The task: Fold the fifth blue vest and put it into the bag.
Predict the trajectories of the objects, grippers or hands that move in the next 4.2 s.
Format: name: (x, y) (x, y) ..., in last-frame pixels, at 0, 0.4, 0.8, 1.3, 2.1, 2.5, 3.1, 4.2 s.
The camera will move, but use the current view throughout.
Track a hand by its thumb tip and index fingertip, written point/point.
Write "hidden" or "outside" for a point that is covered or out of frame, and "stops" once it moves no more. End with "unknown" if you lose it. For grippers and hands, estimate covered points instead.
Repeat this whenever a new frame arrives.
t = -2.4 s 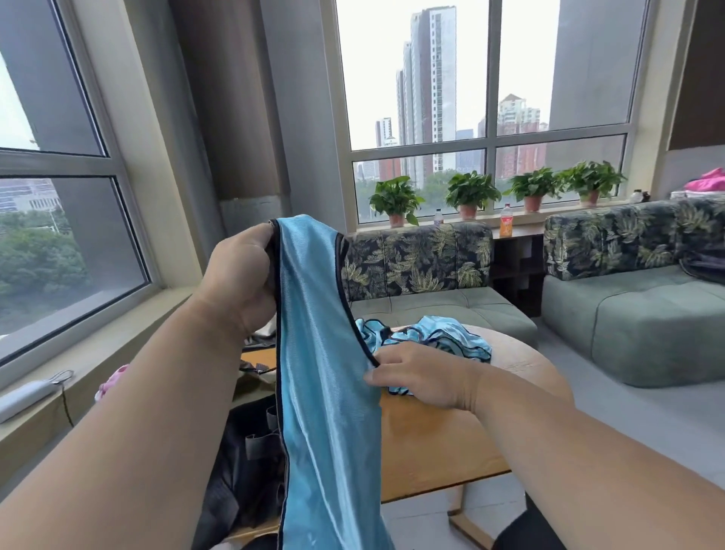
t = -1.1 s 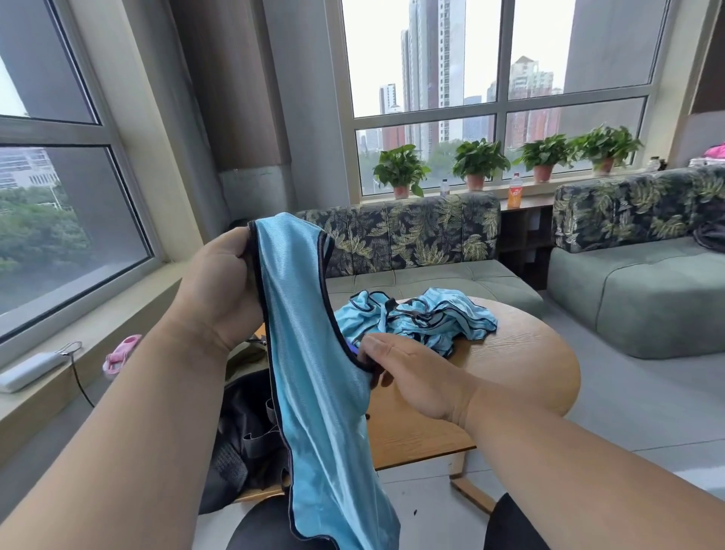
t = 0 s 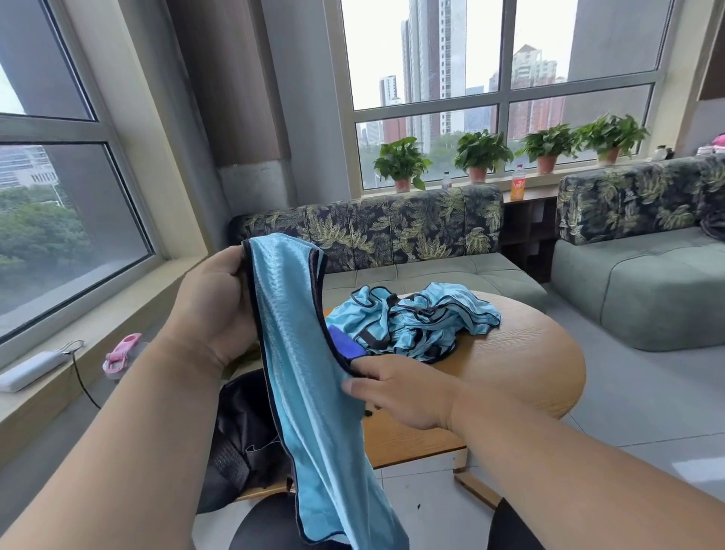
light blue vest with black trim: (317, 397) (347, 392) (403, 409) (359, 383) (380, 393) (366, 390) (377, 397) (387, 387)
left hand: (256, 255)/(285, 257) (237, 276)/(259, 269) (298, 308)/(329, 325) (292, 285)/(306, 297) (326, 332)/(344, 333) (334, 306)/(350, 312) (313, 317)/(336, 327) (372, 358)/(386, 357)
right hand: (339, 380)/(345, 391) (375, 343)/(377, 336) (388, 318)/(396, 317) (392, 319)/(395, 323) (384, 331)/(373, 314) (384, 333)/(366, 349) (384, 331)/(355, 342) (399, 306)/(371, 319)

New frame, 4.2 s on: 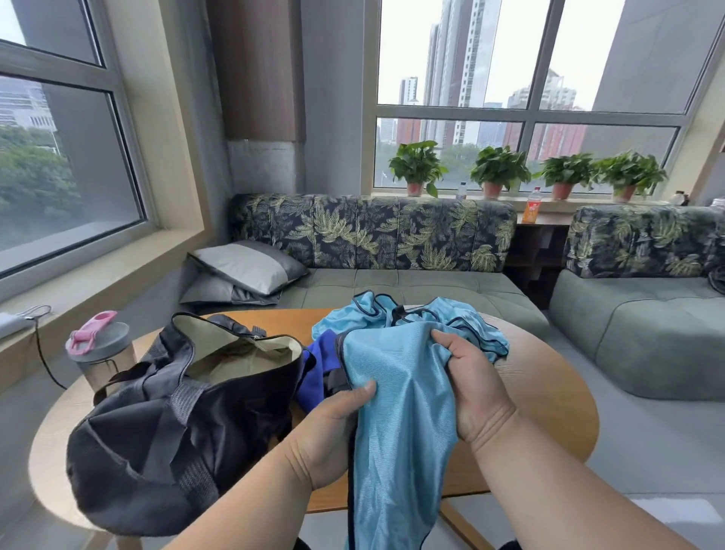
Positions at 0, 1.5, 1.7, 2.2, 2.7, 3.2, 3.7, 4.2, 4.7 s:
light blue vest with black trim: (399, 425) (418, 476) (422, 481) (467, 391) (453, 381) (448, 448) (508, 362) (511, 380) (494, 427)
left hand: (385, 389)/(400, 387) (338, 362)/(311, 347) (385, 379)/(372, 351) (417, 319)/(403, 312) (407, 373)/(408, 366) (384, 472)/(384, 455) (458, 283)/(453, 283) (447, 395)/(453, 385) (410, 449)/(427, 440)
right hand: (425, 332)/(388, 340) (479, 369)/(471, 356) (479, 382)/(469, 364) (516, 313)/(506, 308) (496, 404)/(519, 423) (505, 455)/(514, 470) (575, 260)/(583, 280) (562, 401)/(574, 419) (540, 469)/(554, 489)

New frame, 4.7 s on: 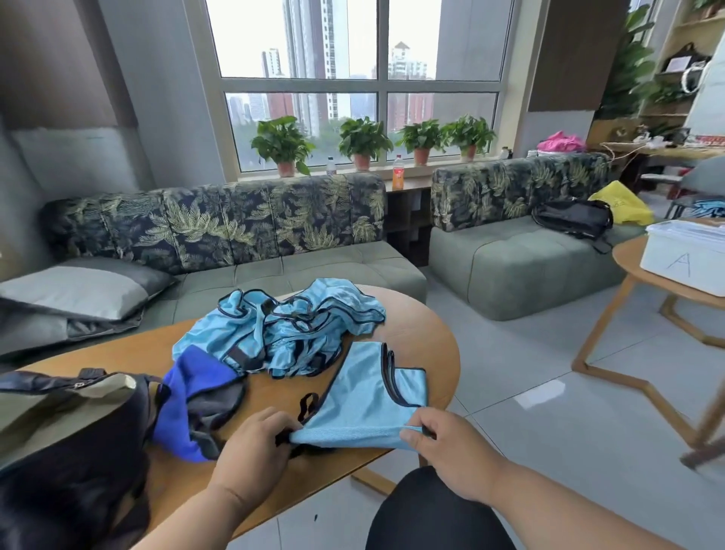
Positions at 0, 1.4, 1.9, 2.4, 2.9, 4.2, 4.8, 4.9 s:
light blue vest with black trim: (362, 403) (381, 400) (372, 401) (366, 397) (367, 402) (323, 387) (268, 437) (270, 443)
left hand: (288, 452)/(300, 439) (358, 365)/(356, 346) (348, 413)/(332, 418) (306, 402)/(306, 408) (313, 396)/(314, 395) (293, 414)/(295, 408) (238, 484)/(219, 444) (240, 482)/(218, 442)
right hand: (403, 429)/(417, 442) (409, 369)/(422, 361) (395, 411)/(407, 388) (399, 413)/(403, 390) (391, 419)/(402, 391) (324, 322)/(317, 316) (246, 382)/(242, 369) (242, 394)/(249, 372)

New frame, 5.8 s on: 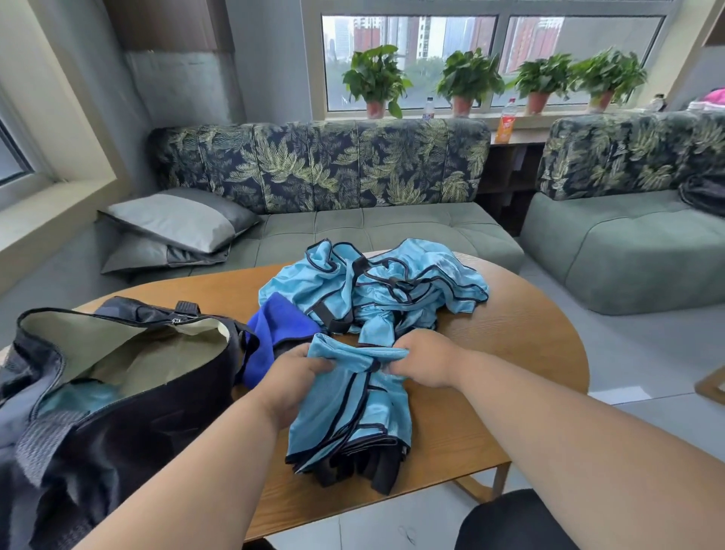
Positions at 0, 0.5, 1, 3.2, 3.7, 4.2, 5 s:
light blue vest with black trim: (351, 408) (349, 429) (341, 445) (160, 357) (161, 376) (163, 392) (153, 411)
black duffel bag: (113, 414) (113, 414) (113, 414) (111, 446) (132, 444) (145, 446) (153, 441)
left hand: (332, 370)/(339, 358) (295, 425)/(304, 415) (297, 432)/(292, 441) (41, 481)/(76, 456) (46, 482)/(87, 447) stops
right hand: (383, 371)/(404, 373) (390, 415)/(386, 414) (387, 468)/(369, 450) (132, 363)/(159, 347) unknown

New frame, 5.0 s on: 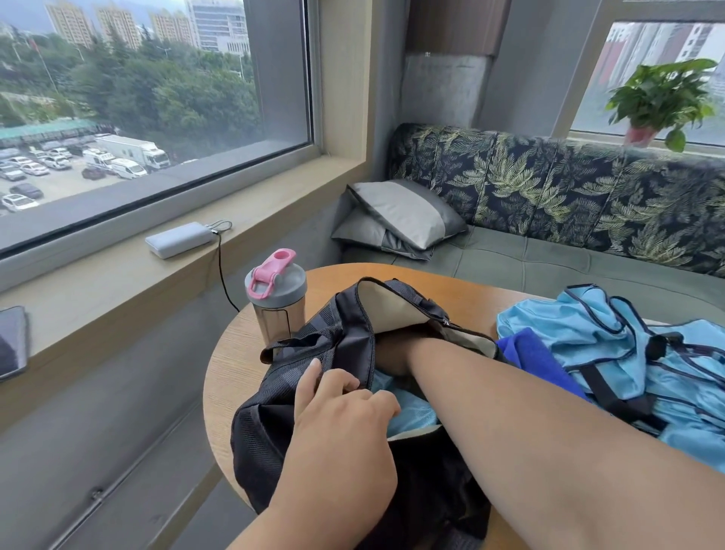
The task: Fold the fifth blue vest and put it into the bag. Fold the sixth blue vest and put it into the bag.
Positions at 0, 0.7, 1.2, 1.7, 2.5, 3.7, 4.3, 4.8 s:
light blue vest with black trim: (399, 403) (396, 391) (386, 361) stops
light blue vest with black trim: hidden hidden hidden (677, 413) (677, 413) (633, 512) outside (658, 529)
black duffel bag: (357, 414) (356, 412) (349, 403) (315, 379) stops
left hand: (359, 450)/(386, 433) (366, 455)/(394, 431) (437, 460)/(450, 423) (635, 518)/(627, 482) (714, 448)/(711, 471) outside outside (681, 485)/(633, 416)
right hand: (350, 348)/(363, 345) (382, 354)/(395, 365) (531, 355)/(513, 351) outside outside outside outside outside

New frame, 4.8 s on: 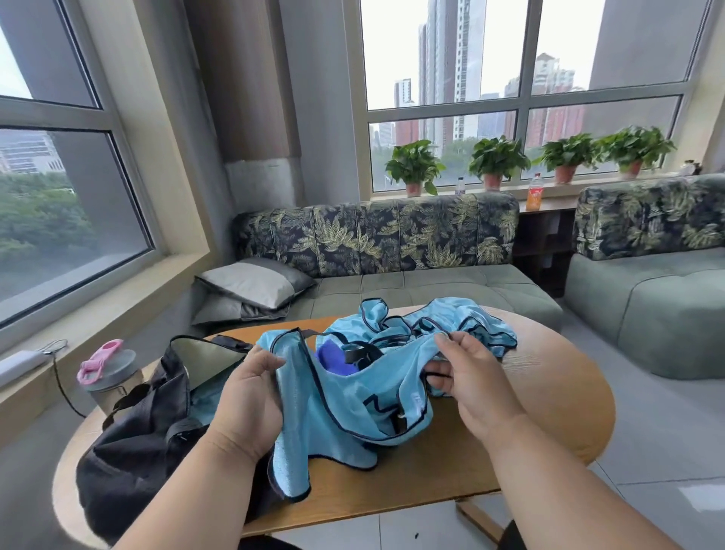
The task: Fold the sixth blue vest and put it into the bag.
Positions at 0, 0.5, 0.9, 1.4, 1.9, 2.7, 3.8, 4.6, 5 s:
light blue vest with black trim: (346, 403) (360, 435) (344, 420) (351, 426) (329, 416) (332, 412) (360, 413) (358, 421) (358, 420)
left hand: (293, 363)/(295, 347) (317, 420)/(282, 388) (401, 442)/(380, 445) (336, 360)/(362, 365) (278, 311)/(307, 321) (257, 311)/(287, 322) (354, 360)/(360, 346) (348, 344)/(368, 360) (338, 337)/(357, 354)
right hand: (434, 337)/(432, 342) (436, 441)/(413, 408) (413, 426)/(390, 401) (421, 432)/(414, 414) (400, 429)/(400, 388) (430, 379)/(435, 396) (423, 322)/(412, 290) (367, 390)/(392, 343) (391, 356)/(387, 339)

